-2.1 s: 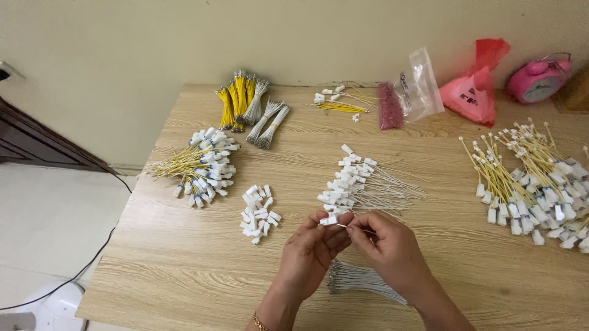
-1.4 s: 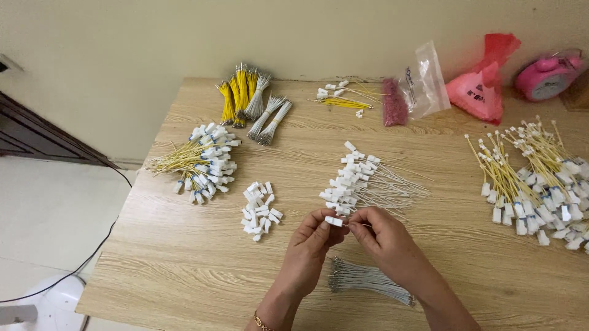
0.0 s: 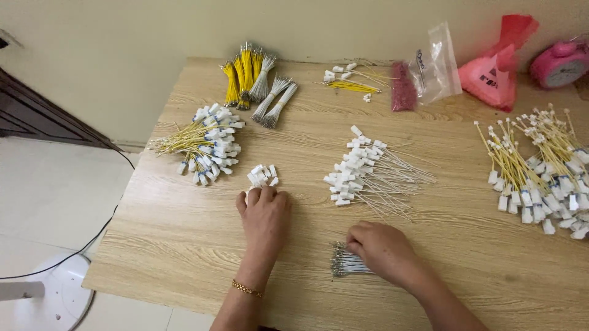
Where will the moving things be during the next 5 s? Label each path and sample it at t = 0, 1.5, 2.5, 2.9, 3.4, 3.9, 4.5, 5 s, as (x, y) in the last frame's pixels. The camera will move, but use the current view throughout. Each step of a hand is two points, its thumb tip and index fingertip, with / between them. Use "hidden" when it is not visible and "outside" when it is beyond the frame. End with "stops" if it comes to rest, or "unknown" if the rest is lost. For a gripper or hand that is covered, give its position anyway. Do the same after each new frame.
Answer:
white plastic connector: hidden (339, 205) (344, 206) (340, 206) (351, 186) stops
left hand: (288, 202)/(282, 198) (330, 207)/(339, 200) (336, 205)/(343, 199) (282, 211)/(285, 199) (287, 204)/(284, 200) (353, 216)/(351, 212) (354, 197)/(356, 191) (347, 195)/(356, 194)
right hand: (348, 247)/(354, 248) (362, 214)/(367, 207) (355, 210)/(361, 209) (354, 206)/(357, 201) (349, 249)/(355, 244) (368, 247)/(372, 240) (379, 206)/(377, 201) (375, 203)/(376, 198)

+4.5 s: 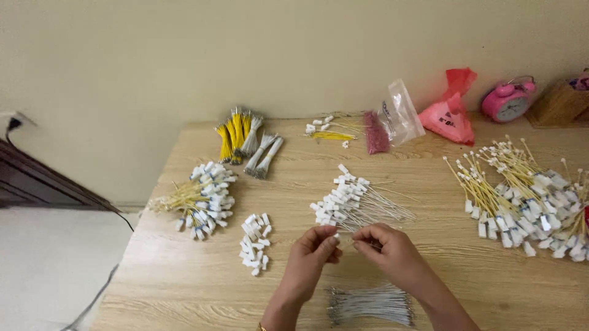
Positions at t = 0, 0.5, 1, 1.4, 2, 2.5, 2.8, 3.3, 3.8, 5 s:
thin grey wire: (355, 241) (351, 240) (347, 241) (346, 247) (345, 248) (346, 248) (350, 247) hidden hidden hidden
left hand: (333, 239)/(335, 233) (326, 238)/(336, 236) (324, 236)/(333, 236) (328, 239)/(335, 240) (323, 239)/(332, 240) (325, 242)/(334, 241) (323, 241)/(332, 240) (327, 241)/(333, 245) (276, 246)/(266, 236) (312, 245)/(313, 238)
right hand: (357, 245)/(355, 240) (351, 243)/(353, 237) (353, 243)/(352, 238) (349, 247)/(353, 244) (352, 250)/(356, 248) (351, 252)/(356, 247) (350, 250)/(355, 249) (344, 252)/(348, 248) (340, 233)/(341, 227) (352, 295)/(355, 286)

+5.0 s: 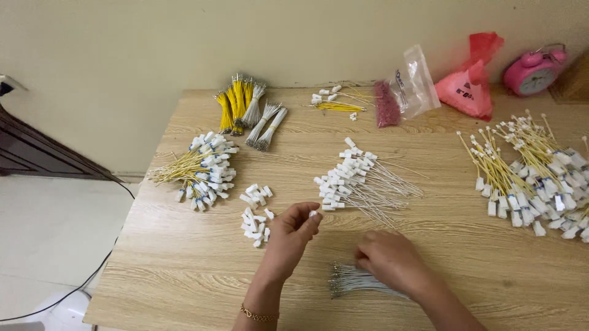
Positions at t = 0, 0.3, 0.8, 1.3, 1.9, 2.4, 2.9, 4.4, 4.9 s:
white plastic connector: (314, 213) (319, 214) (327, 218) (340, 220) (335, 213) (338, 214) (338, 217) hidden hidden
left hand: (318, 216)/(320, 209) (318, 216)/(322, 208) (327, 219)/(329, 209) (337, 220)/(339, 213) (325, 212)/(325, 207) (331, 215)/(331, 211) (331, 215)/(332, 213) (325, 224)/(325, 217) (331, 220)/(336, 208)
right hand: (357, 266)/(360, 258) (358, 263)/(362, 259) (366, 226)/(362, 219) (354, 218)/(351, 209) (355, 220)/(356, 214) (354, 220)/(353, 215) (351, 222)/(352, 218) (362, 233)/(365, 230) (355, 224)/(353, 220)

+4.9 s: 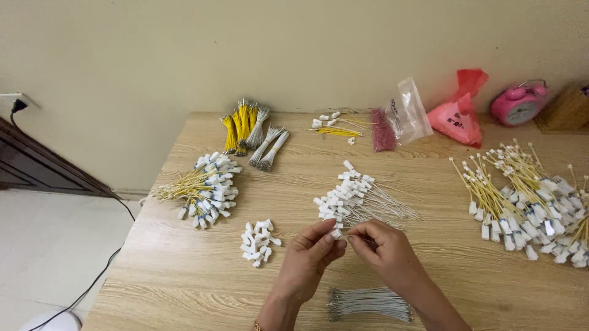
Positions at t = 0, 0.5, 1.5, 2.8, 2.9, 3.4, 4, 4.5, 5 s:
left hand: (330, 236)/(335, 225) (327, 232)/(330, 223) (334, 238)/(331, 228) (332, 234)/(330, 227) (332, 234)/(330, 227) (329, 235)/(326, 226) (265, 228)/(271, 220) (296, 222)/(299, 216) (326, 227)/(329, 220)
right hand: (353, 240)/(351, 236) (352, 239)/(354, 235) (348, 243)/(351, 240) (347, 241)/(350, 237) (346, 242)/(348, 238) (339, 239)/(342, 236) (345, 284)/(348, 274) (356, 254)/(357, 254) (356, 237)/(357, 233)

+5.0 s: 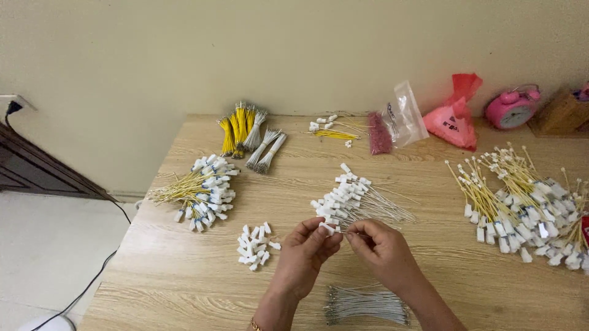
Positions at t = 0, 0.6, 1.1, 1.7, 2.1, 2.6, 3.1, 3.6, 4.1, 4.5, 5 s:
white plastic connector: (327, 228) (329, 230) (331, 233) (330, 223) (327, 248) stops
thin grey wire: (349, 234) (345, 236) (349, 238) (348, 245) (347, 250) stops
small bunch of grey wires: hidden hidden hidden hidden hidden (349, 255) (362, 246) (352, 247) (349, 238) (363, 242) (360, 242)
left hand: (320, 228)/(323, 221) (320, 230)/(322, 225) (325, 231)/(326, 228) (301, 233)/(297, 219) (281, 246)/(278, 244) (310, 237)/(316, 235) (327, 246)/(333, 242) (338, 247)/(341, 249) (339, 245)/(340, 250) (329, 240)/(333, 236) (332, 243)/(335, 237)
right hand: (351, 238)/(351, 233) (347, 242)/(350, 237) (344, 242)/(346, 236) (342, 226)/(345, 223) (344, 288)/(346, 279) (355, 261)/(358, 258) (355, 251)/(355, 248) (352, 251)/(350, 251) (352, 246)/(350, 248) (355, 247)/(355, 247) (350, 249)/(354, 246)

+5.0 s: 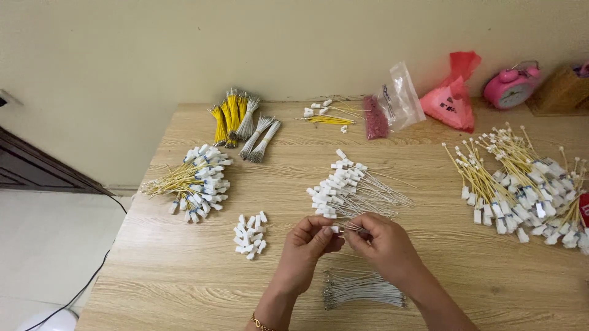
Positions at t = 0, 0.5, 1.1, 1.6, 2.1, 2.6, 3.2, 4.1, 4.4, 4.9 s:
white plastic connector: (335, 229) (336, 227) (327, 227) (324, 233) (324, 233) (324, 233) (324, 233) (324, 233) (324, 233) hidden
small bunch of grey wires: (356, 228) (352, 227) (346, 215) (348, 218) (355, 225) (355, 225) (351, 224) (346, 213) (352, 210) (346, 217)
left hand: (328, 230)/(331, 224) (330, 225)/(332, 222) (281, 211)/(267, 199) (276, 212)/(274, 209) (329, 226)/(332, 214) (325, 223)/(331, 215) (326, 225)/(331, 218) (278, 232)/(277, 214) (264, 227)/(267, 224) (323, 223)/(327, 215)
right hand: (347, 236)/(350, 233) (343, 231)/(346, 233) (347, 218)/(343, 216) (349, 224)/(349, 220) (345, 230)/(341, 227) (346, 231)/(347, 225) (345, 230)/(347, 223) (346, 218)/(344, 211) (352, 217)/(351, 205) (352, 222)/(348, 217)

